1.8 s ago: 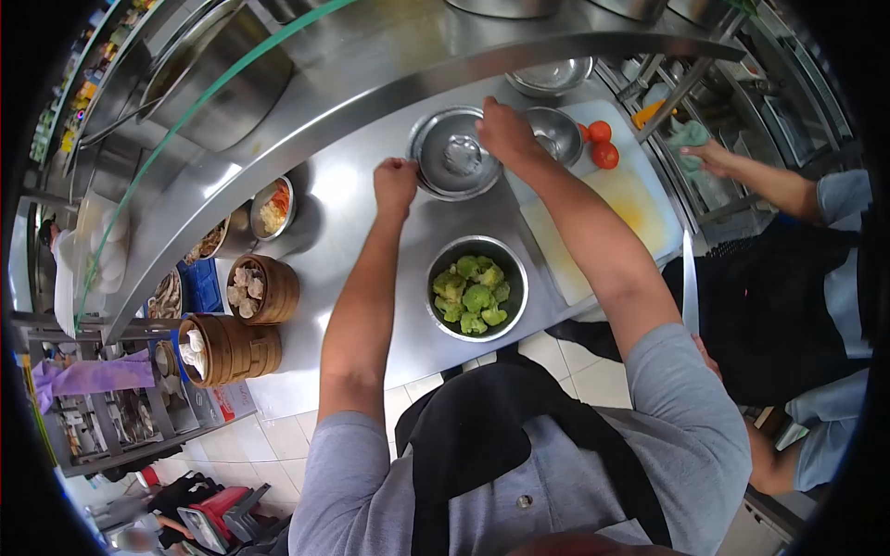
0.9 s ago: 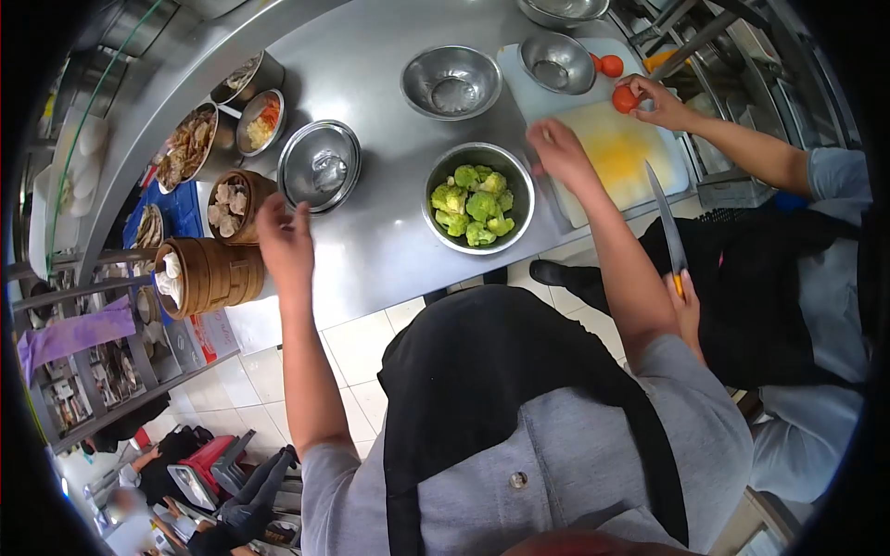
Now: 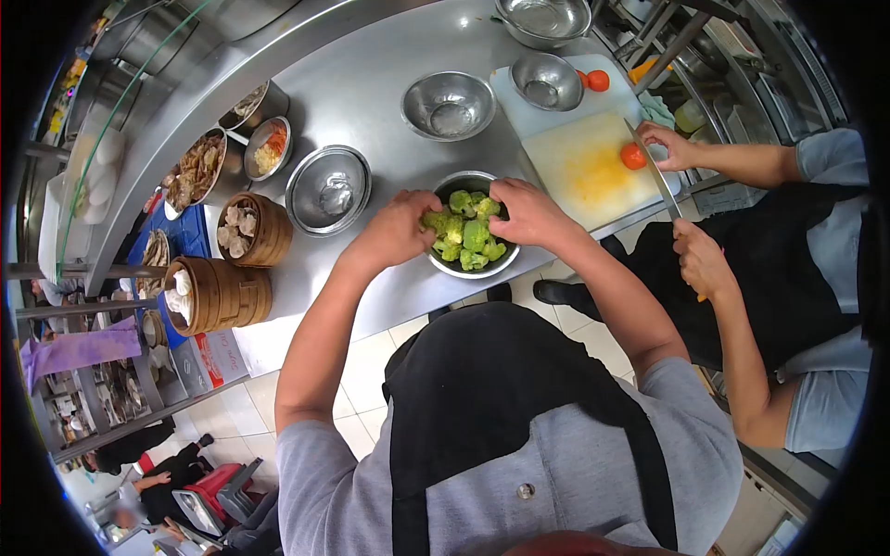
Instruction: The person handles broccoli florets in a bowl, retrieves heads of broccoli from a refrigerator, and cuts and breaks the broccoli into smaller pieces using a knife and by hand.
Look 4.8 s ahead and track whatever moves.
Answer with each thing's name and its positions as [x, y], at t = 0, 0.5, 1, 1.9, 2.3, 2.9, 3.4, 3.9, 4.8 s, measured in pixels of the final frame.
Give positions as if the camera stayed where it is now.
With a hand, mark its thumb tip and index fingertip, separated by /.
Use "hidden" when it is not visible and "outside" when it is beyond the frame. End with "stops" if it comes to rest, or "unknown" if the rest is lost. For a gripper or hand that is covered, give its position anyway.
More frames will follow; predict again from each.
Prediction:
deep steel bowl of broccoli: [470, 224] [471, 223] [470, 228] [476, 225] [479, 225] [527, 206] [600, 174] [711, 171] [725, 135]
broccoli floret: hidden hidden [452, 196] [441, 104] stops
broccoli floret: hidden hidden hidden hidden [465, 213] [425, 98] stops
yellowish broccoli floret: hidden hidden hidden hidden hidden hidden [588, 122] [742, 76] hidden
left hand: [428, 233]/[437, 203] [434, 213]/[446, 192] [453, 200]/[456, 179] [465, 206]/[472, 182] [504, 214]/[499, 190] [476, 123]/[471, 73] [589, 140]/[593, 108] [739, 83]/[750, 69] [734, 124]/[733, 112]
right hand: [494, 216]/[499, 197] [508, 217]/[508, 195] [512, 217]/[507, 201] [513, 214]/[510, 200] [516, 216]/[516, 209] [567, 211]/[559, 203] [637, 181]/[630, 174] [735, 192]/[731, 182] [746, 151]/[740, 146]

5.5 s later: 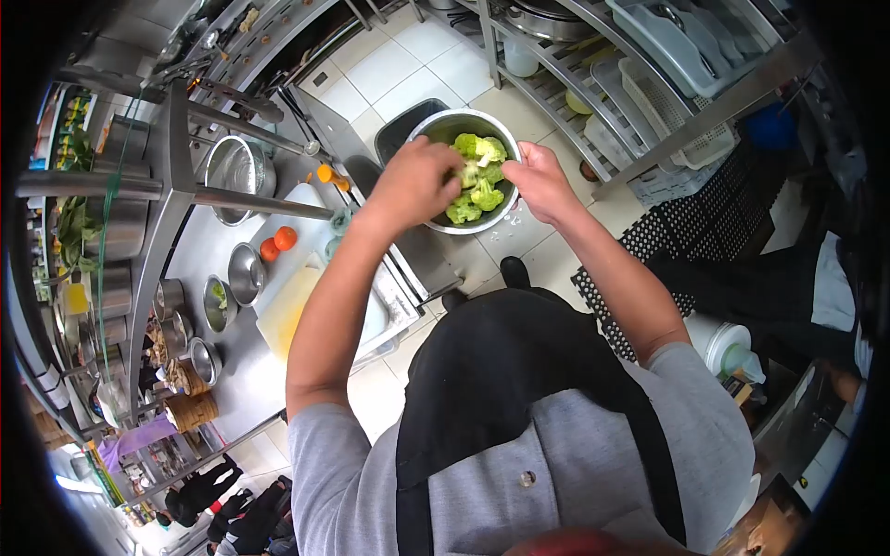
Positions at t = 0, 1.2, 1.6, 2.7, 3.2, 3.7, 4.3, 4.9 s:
deep steel bowl of broccoli: [464, 171] [454, 166] [460, 155] [463, 153] [439, 159] [431, 173] [460, 115] [467, 55]
left hand: [453, 182]/[459, 167] [453, 158]/[454, 135] [409, 106]/[403, 78] [418, 116]/[426, 119] [392, 128]/[388, 111] [446, 165]/[448, 139] [450, 119]/[454, 99] [458, 44]/[444, 34]
right hand: [499, 166]/[495, 165] [486, 158]/[481, 157] [498, 151]/[496, 152] [499, 144]/[499, 145] [473, 150]/[472, 151] [465, 161]/[465, 160] [483, 97]/[480, 97] [486, 40]/[479, 43]

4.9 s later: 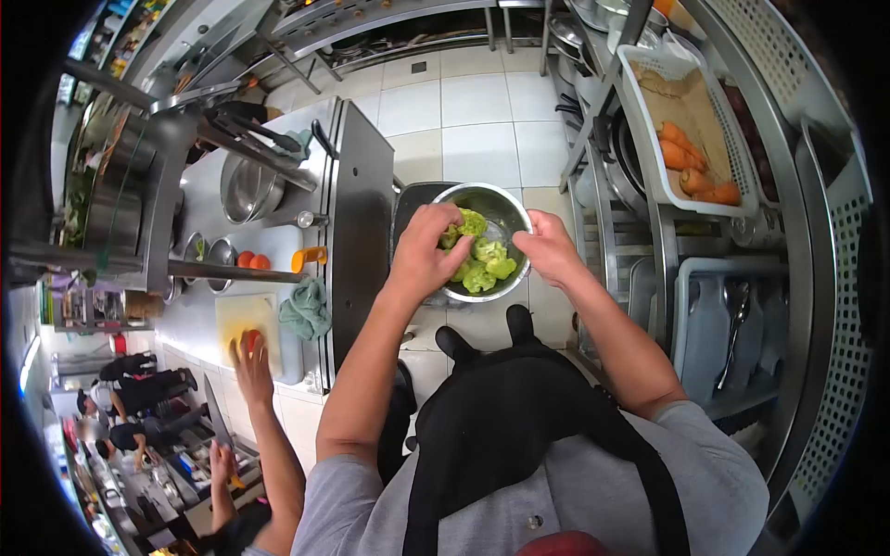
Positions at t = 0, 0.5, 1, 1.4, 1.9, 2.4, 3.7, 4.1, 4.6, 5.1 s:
deep steel bowl of broccoli: [480, 242] [494, 216] [501, 216] [537, 228] [484, 205] [456, 199] [449, 214] [449, 215] [450, 214] [441, 215]
broccoli floret: [453, 234] [410, 238] hidden hidden hidden hidden hidden hidden hidden hidden
left hand: [467, 241]/[457, 225] [423, 242]/[410, 218] [437, 238]/[431, 224] [420, 369]/[417, 371] [400, 310]/[397, 309] [424, 222]/[433, 201] [418, 188]/[436, 179] [440, 188]/[442, 171] [437, 214]/[437, 199] [451, 218]/[453, 198]
right hand: [512, 236]/[505, 233] [526, 215]/[517, 207] [533, 212]/[527, 199] [562, 231]/[557, 219] [515, 205]/[511, 192] [490, 193]/[483, 191] [483, 202]/[480, 202] [483, 202]/[481, 201] [483, 199]/[477, 198] [476, 202]/[469, 199]

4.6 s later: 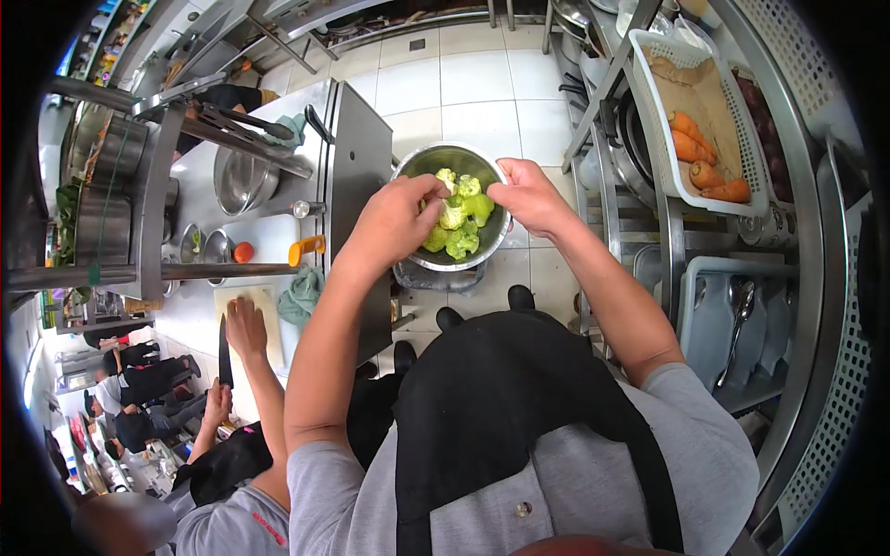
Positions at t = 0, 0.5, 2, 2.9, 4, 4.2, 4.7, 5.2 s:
deep steel bowl of broccoli: [452, 206] [442, 206] [409, 198] [416, 192] [393, 220] [420, 194] [426, 193] [451, 161]
broccoli floret: hidden hidden hidden [399, 181] [300, 278] [338, 265] hidden hidden
broccoli floret: hidden hidden hidden hidden hidden hidden [410, 165] [342, 215]
left hand: [438, 207]/[437, 191] [453, 213]/[455, 191] [444, 220]/[443, 190] [409, 194]/[409, 170] [298, 302]/[290, 264] [336, 268]/[309, 245] [406, 175]/[408, 153] [328, 222]/[344, 221]
right hand: [486, 191]/[480, 189] [479, 193]/[471, 189] [458, 184]/[457, 185] [458, 173]/[463, 175] [446, 201]/[438, 195] [476, 181]/[469, 176] [468, 170]/[480, 172] [497, 143]/[488, 138]

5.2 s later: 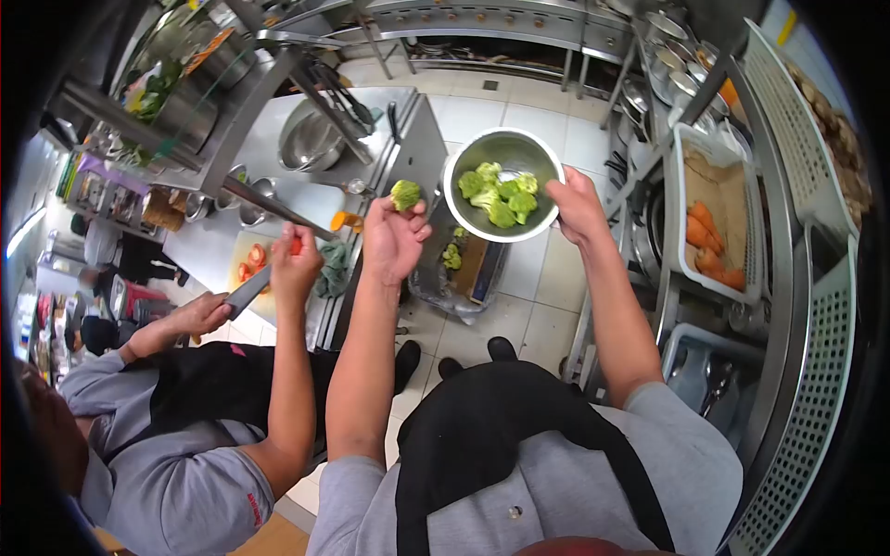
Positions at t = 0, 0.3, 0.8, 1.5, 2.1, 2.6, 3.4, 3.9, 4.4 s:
deep steel bowl of broccoli: [503, 185] [497, 208] [493, 272] [509, 232] [515, 236] [472, 378] [269, 466] [207, 390] [181, 259]
pair of broccoli florets: hidden hidden hidden [442, 238] [453, 270] hidden hidden hidden hidden
left hand: [391, 196]/[404, 200] [436, 216]/[415, 189] [493, 281]/[499, 264] [434, 227]/[446, 230] [433, 263]/[443, 258] [408, 466]/[409, 451] [251, 480]/[254, 479] [213, 429]/[217, 429] [181, 340]/[185, 341]
right hand: [544, 182]/[538, 177] [538, 207]/[533, 204] [530, 267]/[535, 269] [544, 232]/[540, 228] [553, 235]/[553, 236] [493, 368]/[492, 353] [276, 464]/[275, 460] [213, 392]/[212, 386] [185, 268]/[187, 265]

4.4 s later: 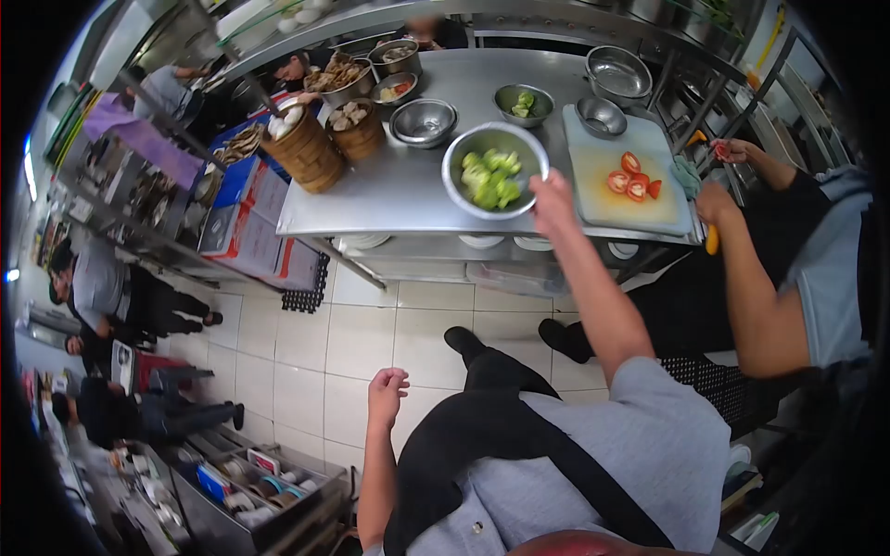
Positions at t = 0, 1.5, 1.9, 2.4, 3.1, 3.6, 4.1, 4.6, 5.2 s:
deep steel bowl of broccoli: [495, 171] [324, 238] [226, 369] [196, 405] [145, 377] [160, 369] [160, 301] [150, 280] [139, 295]
wide steel mixing bowl: [523, 104] [445, 164] [285, 270] [242, 286] [177, 284] [147, 264] [140, 267] [131, 258] [125, 270]
left hand: [399, 371]/[403, 373] [302, 253]/[310, 249] [228, 388]/[230, 384] [199, 416]/[202, 416] [145, 385]/[145, 386] [159, 376]/[159, 373] [154, 308]/[157, 305] [143, 284]/[147, 281] [135, 302]/[138, 301]
right hand: [529, 178]/[530, 175] [428, 134]/[422, 122] [272, 262]/[270, 259] [220, 278]/[221, 273] [155, 283]/[157, 281] [127, 270]/[129, 270] [121, 266]/[124, 270] [112, 256]/[115, 261] [109, 269]/[110, 271]

